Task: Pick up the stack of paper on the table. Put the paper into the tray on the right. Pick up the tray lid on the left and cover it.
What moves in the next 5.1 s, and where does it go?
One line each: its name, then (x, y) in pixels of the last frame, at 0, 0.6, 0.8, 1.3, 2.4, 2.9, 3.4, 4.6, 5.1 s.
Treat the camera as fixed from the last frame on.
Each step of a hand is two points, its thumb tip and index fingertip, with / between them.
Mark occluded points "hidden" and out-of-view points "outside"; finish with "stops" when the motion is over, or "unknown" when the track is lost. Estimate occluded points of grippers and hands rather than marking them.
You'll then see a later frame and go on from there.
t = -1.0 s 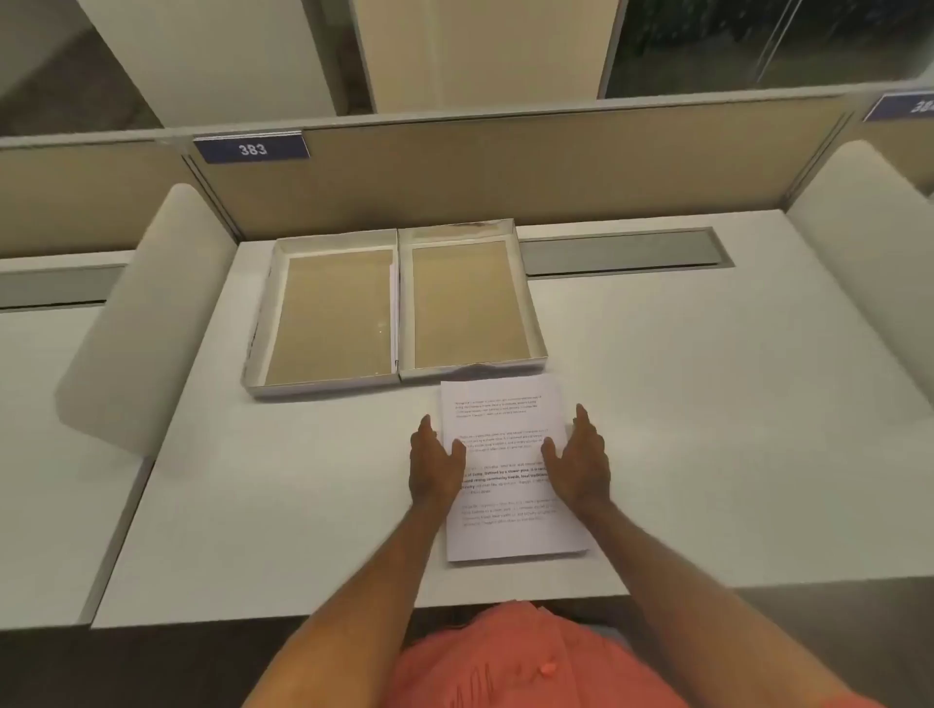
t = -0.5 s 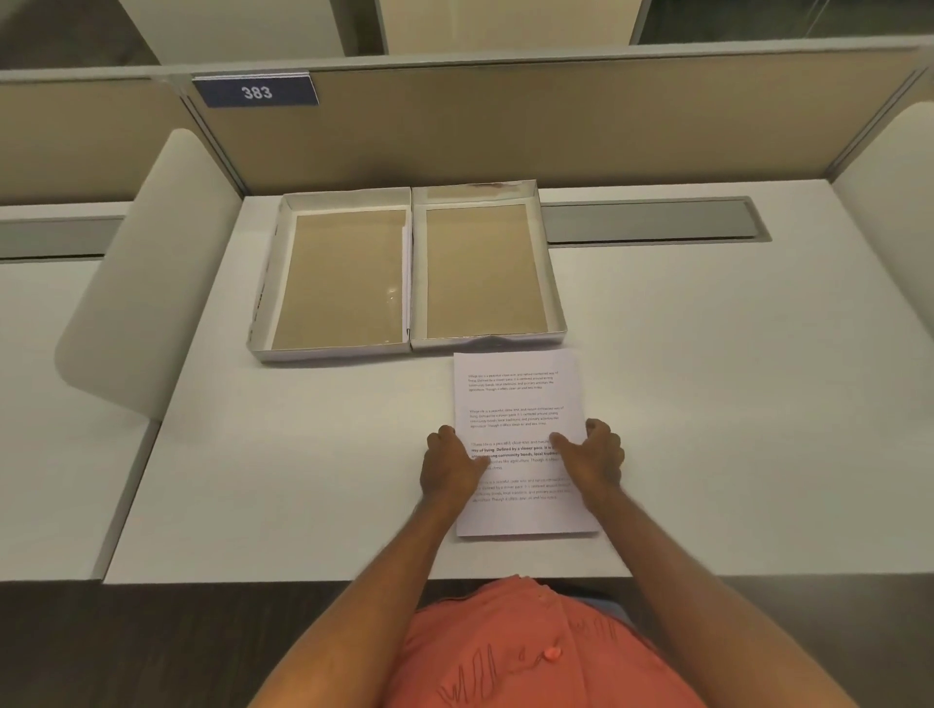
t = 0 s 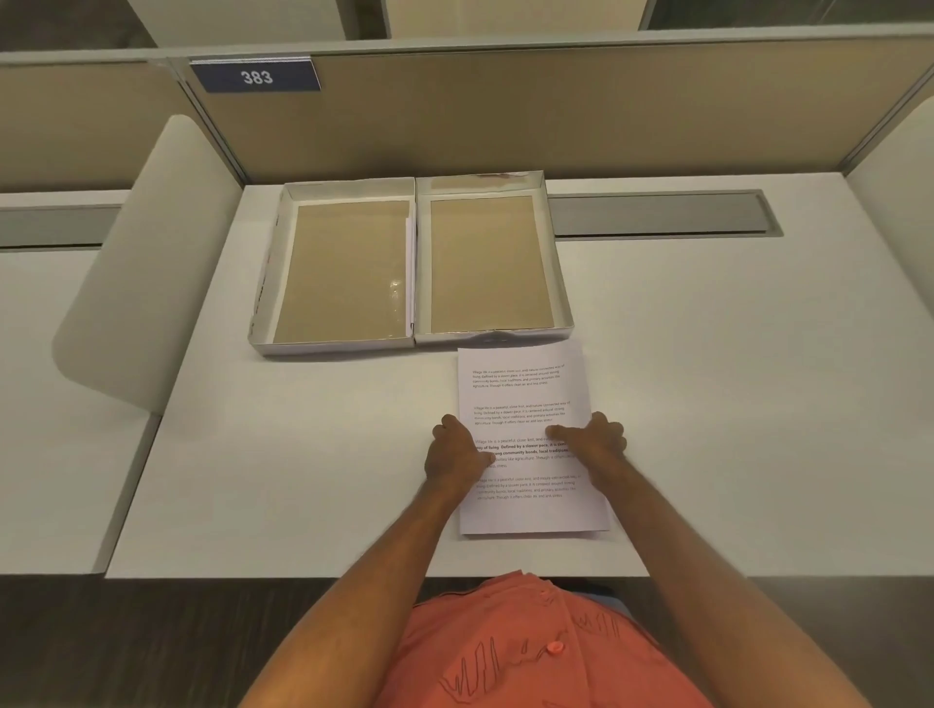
stack of printed white paper: (527, 435) (526, 433) (526, 431) (536, 406) (545, 418) (532, 350) (490, 243) (485, 258) (484, 259)
left hand: (492, 459)/(454, 434) (493, 458)/(454, 433) (487, 453)/(454, 433) (480, 398)/(481, 373) (488, 433)/(497, 407) (475, 391)/(481, 370) (454, 282)/(450, 275) (454, 305)/(449, 267) (379, 323)/(328, 320)
right hand: (549, 430)/(582, 428) (573, 422)/(570, 411) (574, 421)/(568, 406) (594, 410)/(592, 384) (588, 427)/(587, 404) (578, 382)/(573, 350) (547, 275)/(544, 263) (523, 294)/(525, 268) (429, 315)/(422, 290)

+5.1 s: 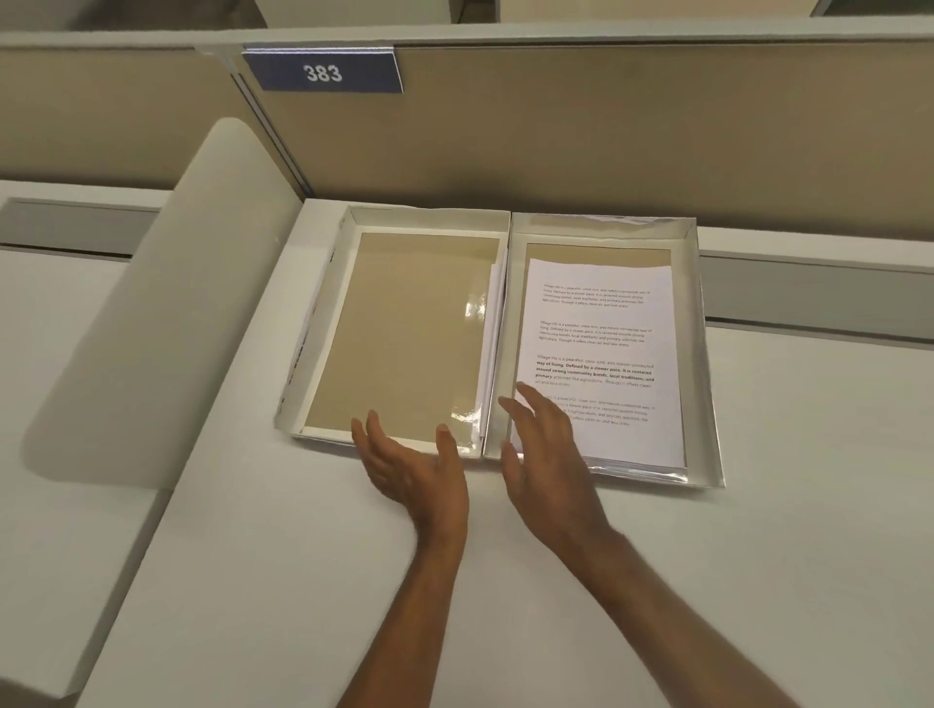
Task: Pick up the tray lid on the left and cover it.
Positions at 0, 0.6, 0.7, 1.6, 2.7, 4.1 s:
white cardboard tray lid with floral patches: (406, 333) (396, 330) (390, 322) (612, 315) (605, 336) (594, 338)
left hand: (439, 433)/(371, 423) (418, 457)/(352, 437) (417, 456)/(345, 433) (543, 456)/(569, 402) (527, 467)/(546, 413) (560, 398)/(520, 352)
right hand: (509, 446)/(504, 405) (471, 489)/(478, 436) (468, 487)/(475, 433) (790, 428)/(742, 413) (761, 465)/(722, 454) (683, 414)/(709, 382)

